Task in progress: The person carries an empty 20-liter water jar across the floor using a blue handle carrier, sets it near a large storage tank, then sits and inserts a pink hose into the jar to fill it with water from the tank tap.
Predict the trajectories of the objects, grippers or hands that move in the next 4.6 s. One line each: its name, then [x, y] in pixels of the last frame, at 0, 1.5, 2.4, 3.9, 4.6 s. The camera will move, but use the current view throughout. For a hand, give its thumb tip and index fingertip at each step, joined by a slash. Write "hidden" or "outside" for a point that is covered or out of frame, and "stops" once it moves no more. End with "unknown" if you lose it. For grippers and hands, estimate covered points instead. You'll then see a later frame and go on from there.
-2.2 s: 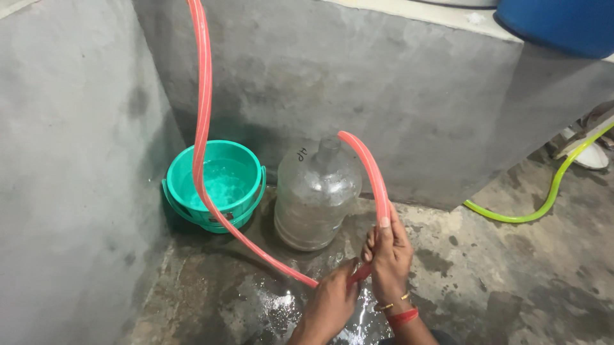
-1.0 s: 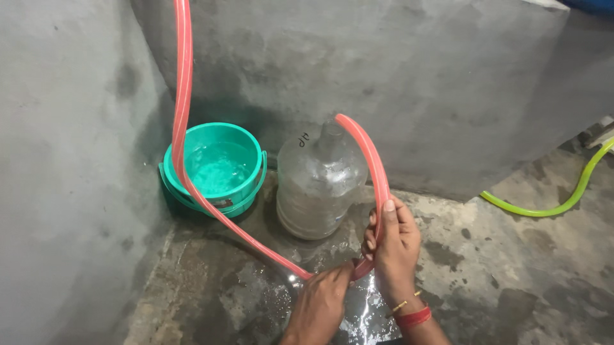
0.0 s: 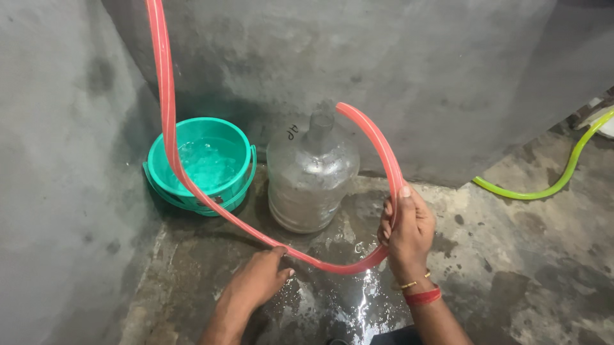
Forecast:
pink hose: [251, 231] [250, 217] [252, 223] [248, 230] [249, 204]
right hand: [408, 189]/[389, 180] [394, 195]/[380, 179] [395, 195]/[381, 179] [386, 191]/[368, 186] [361, 203]/[353, 185]

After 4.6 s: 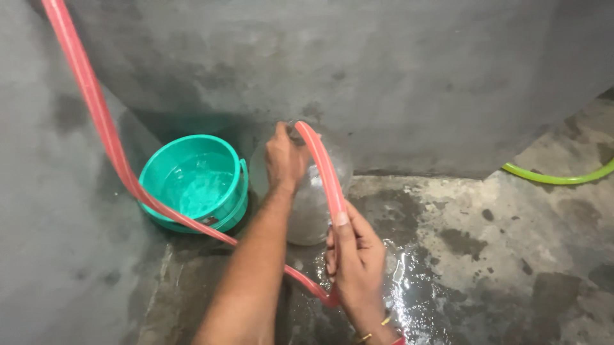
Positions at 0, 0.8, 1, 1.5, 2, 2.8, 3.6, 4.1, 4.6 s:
pink hose: [213, 233] [199, 230] [202, 238] [211, 241] [193, 252] [166, 236] [142, 239] stops
clear 20-liter water jar: [309, 187] [335, 201] stops
left hand: [319, 140]/[293, 129] [323, 172]/[313, 149] [286, 201]/[289, 199] [284, 291]/[302, 283] [280, 282]/[265, 246] [233, 216]/[225, 202] [211, 218]/[203, 199] [209, 220]/[203, 202] [204, 221]/[201, 202]
right hand: [342, 221]/[335, 198] [301, 249]/[306, 226] [303, 247]/[310, 224] [311, 236]/[318, 219] [304, 229]/[308, 212] [336, 220]/[329, 211] [351, 214]/[343, 204] [354, 213]/[347, 204] [371, 210]/[362, 200]

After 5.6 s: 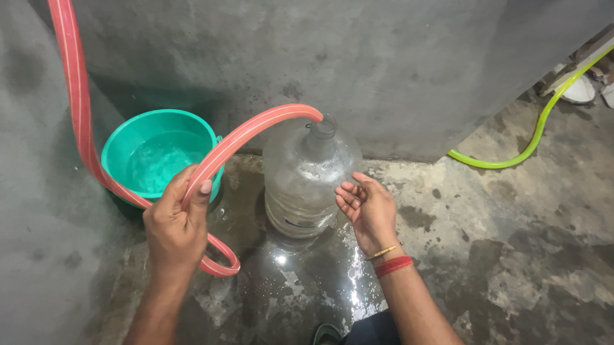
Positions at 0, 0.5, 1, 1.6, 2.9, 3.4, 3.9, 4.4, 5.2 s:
pink hose: [138, 201] [143, 203] [141, 203] [143, 204] [166, 215] [200, 233] [223, 219] [203, 247] [198, 227]
left hand: [208, 181]/[198, 165] [213, 183]/[202, 166] [214, 183]/[201, 166] [217, 184]/[205, 167] [246, 194]/[243, 184] [323, 240]/[318, 210] [323, 261]/[334, 231] [283, 250]/[279, 223] [256, 231]/[253, 217]
right hand: [365, 182]/[355, 174] [361, 182]/[350, 175] [361, 181]/[350, 175] [361, 181]/[350, 175] [339, 180]/[326, 175] [328, 191]/[341, 166] [350, 178]/[360, 158] [386, 190]/[386, 167] [399, 193]/[397, 171]

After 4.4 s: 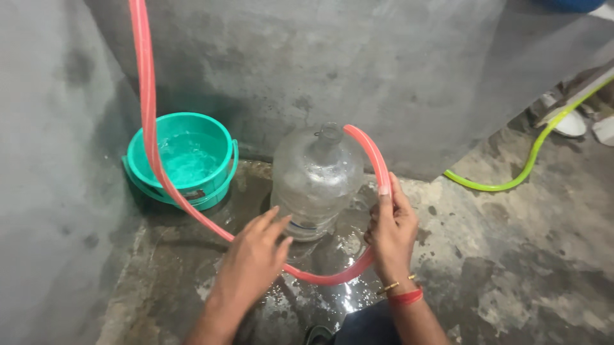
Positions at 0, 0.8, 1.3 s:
pink hose: [219, 231] [216, 213] [262, 234]
left hand: [289, 240]/[286, 216] [265, 225]/[262, 212] [256, 223]/[254, 212]
right hand: [383, 191]/[384, 173] [394, 194]/[394, 176] [403, 190]/[391, 184]

